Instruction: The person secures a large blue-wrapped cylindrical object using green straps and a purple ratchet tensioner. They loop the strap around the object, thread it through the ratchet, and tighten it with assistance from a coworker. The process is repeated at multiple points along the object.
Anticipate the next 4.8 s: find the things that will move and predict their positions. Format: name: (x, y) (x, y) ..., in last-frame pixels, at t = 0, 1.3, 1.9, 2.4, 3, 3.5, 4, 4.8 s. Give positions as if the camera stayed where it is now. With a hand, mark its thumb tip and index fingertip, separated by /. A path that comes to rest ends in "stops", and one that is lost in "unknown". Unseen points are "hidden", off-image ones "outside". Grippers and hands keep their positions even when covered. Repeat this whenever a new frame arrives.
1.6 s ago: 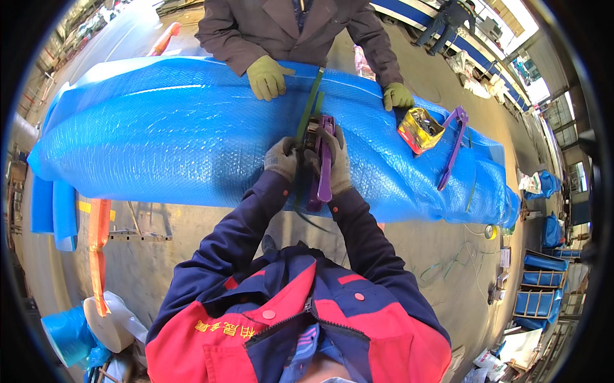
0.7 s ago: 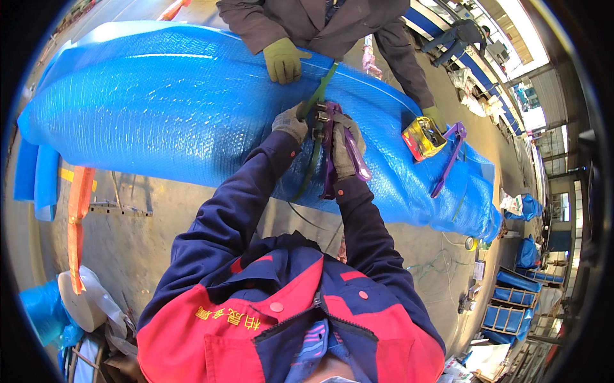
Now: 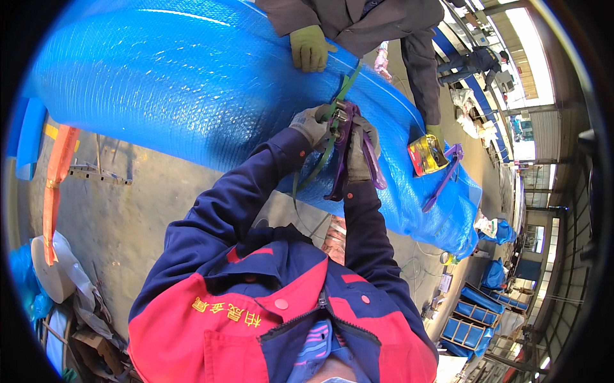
purple ratchet strap tensioner: (346, 144) (335, 132) (336, 137) (346, 139) (341, 148) (344, 138) (338, 116) (335, 119)
green plastic strap: (338, 101) (350, 89) (354, 97) (358, 92) (354, 90) (356, 89) (328, 107) (352, 73)
left hand: (328, 122)/(337, 112) (331, 128)/(332, 118) (322, 174)/(312, 140) (325, 172)/(324, 138) (325, 169)/(319, 143) (330, 154)/(328, 140) (315, 143)/(318, 137) (297, 136)/(301, 126)
right hand: (356, 127)/(356, 121) (340, 106)/(344, 103) (343, 103)/(347, 99) (381, 80)/(380, 88) (360, 112)/(364, 120) (339, 125)/(351, 131) (377, 57)/(373, 66) (358, 86)/(363, 99)

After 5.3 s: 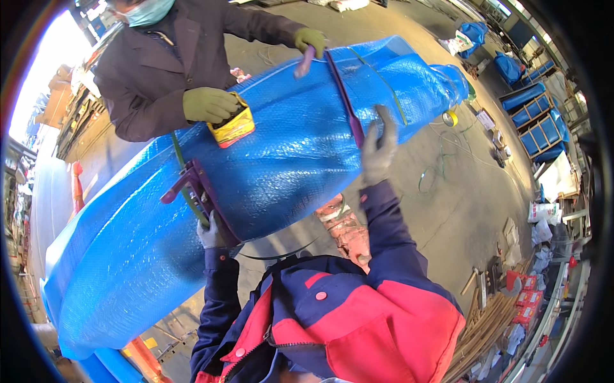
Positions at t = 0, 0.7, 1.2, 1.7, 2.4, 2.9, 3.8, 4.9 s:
purple ratchet strap tensioner: (200, 194) (190, 193) (190, 192) (192, 196) (210, 191) (208, 181) (201, 191) (191, 181)
left hand: (211, 212)/(211, 209) (198, 216)/(199, 213) (197, 207)/(198, 205) (200, 209)/(201, 206) (201, 240)/(178, 235) (233, 197)/(223, 193) (232, 205)/(229, 199) (225, 204)/(225, 198)
right hand: (367, 127)/(373, 111) (361, 106)/(375, 100) (361, 133)/(366, 147) (382, 155)/(376, 157) (317, 174)/(316, 188) (174, 205)/(164, 162) (185, 221)/(171, 212) (184, 222)/(174, 211)

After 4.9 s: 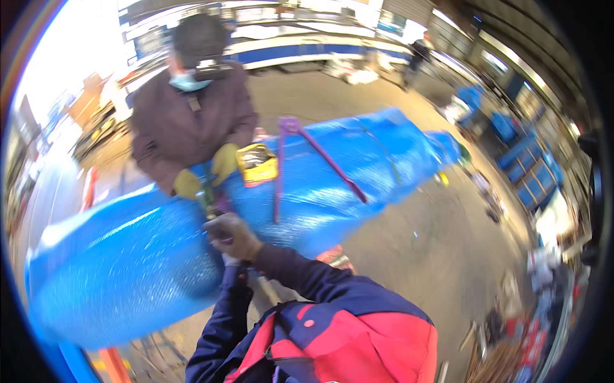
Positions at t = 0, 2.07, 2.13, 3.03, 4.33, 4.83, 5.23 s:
purple ratchet strap tensioner: (217, 209) (224, 217) (222, 217) (232, 221) (240, 213) (245, 213) (222, 229)
green plastic strap: (207, 190) (207, 190) (207, 190) (207, 190) (207, 190) (203, 185) (219, 179)
left hand: (240, 238)/(240, 234) (125, 280)/(73, 250) (121, 264)/(78, 231) (264, 242)/(268, 242) (258, 230)/(262, 233) (263, 231)/(265, 232) (212, 181)/(217, 184)
right hand: (211, 234)/(205, 221) (226, 257)/(219, 242) (226, 256)/(220, 241) (238, 226)/(239, 218) (226, 186)/(228, 188) (226, 211)/(225, 205) (233, 228)/(234, 219)

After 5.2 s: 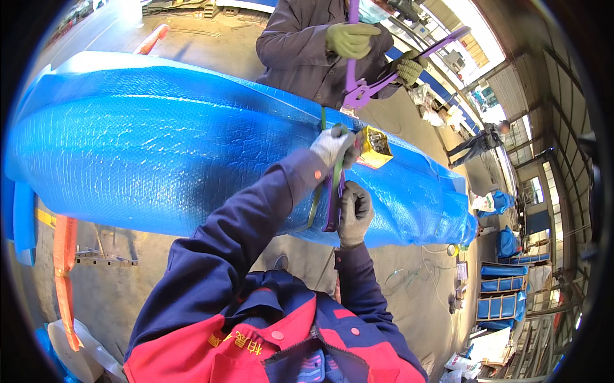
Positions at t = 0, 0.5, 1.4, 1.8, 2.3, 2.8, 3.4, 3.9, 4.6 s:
green plastic strap: (336, 134) (323, 161) (321, 167) (321, 167) (320, 166) (321, 167) (322, 170) stops
left hand: (351, 138)/(347, 142) (316, 205)/(313, 202) (318, 209)/(314, 207) (318, 210)/(313, 207) (317, 210)/(315, 208) (316, 208)/(315, 208) (316, 208)/(318, 206) stops
right hand: (348, 194)/(350, 186) (342, 192)/(333, 198) (333, 194)/(334, 199) (333, 195)/(336, 200) (332, 193)/(335, 201) (332, 190)/(331, 198) (334, 181)/(325, 191) (332, 191)/(331, 201) (334, 200)/(333, 204)

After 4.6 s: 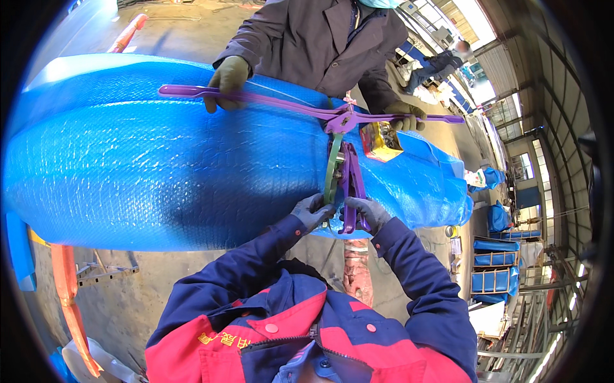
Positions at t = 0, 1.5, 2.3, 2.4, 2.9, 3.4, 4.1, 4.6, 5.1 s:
purple ratchet strap tensioner: (349, 182) (404, 218) (207, 298) (204, 304) (169, 310) (112, 279) (135, 243) (93, 233) (139, 180)
green plastic strap: (333, 168) (322, 207) stops
long green plastic strap: hidden (452, 223) (278, 308) (277, 314) (260, 330) (174, 317) (115, 352) (134, 317) (226, 291)
left hand: (332, 209)/(332, 204) (346, 250)/(357, 202) (224, 328)/(215, 319) (221, 334)/(212, 325) (181, 341)/(167, 321) (126, 315)/(118, 298) (118, 276)/(117, 260) (106, 271)/(105, 264) (127, 224)/(126, 204)
right hand: (347, 199)/(345, 202) (366, 242)/(370, 222) (257, 330)/(251, 327) (247, 339)/(241, 336) (223, 336)/(223, 331) (136, 319)/(138, 316) (90, 326)/(76, 319) (104, 297)/(88, 264) (147, 245)/(149, 213)

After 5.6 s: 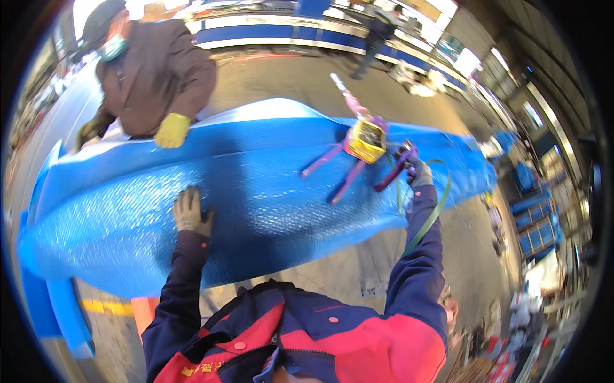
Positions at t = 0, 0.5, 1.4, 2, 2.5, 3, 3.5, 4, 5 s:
long green plastic strap: (439, 206) (408, 223) (299, 189) (279, 231) (380, 311) (271, 302) (316, 345) (302, 313) (364, 318)
left hand: (211, 208)/(197, 188) (159, 188)/(140, 172) (152, 170)/(141, 153) (233, 242)/(242, 218) (279, 348)/(313, 349) (98, 209)/(98, 197) (317, 358)/(317, 332) (140, 299)/(140, 299) (315, 331)/(319, 326)
right hand: (410, 157)/(409, 162) (389, 157)/(390, 144) (304, 154)/(279, 152) (319, 231)/(276, 224) (357, 308)/(315, 308) (354, 331)/(354, 324) (330, 339)/(327, 328) (380, 308)/(379, 303) (280, 364)/(275, 356)

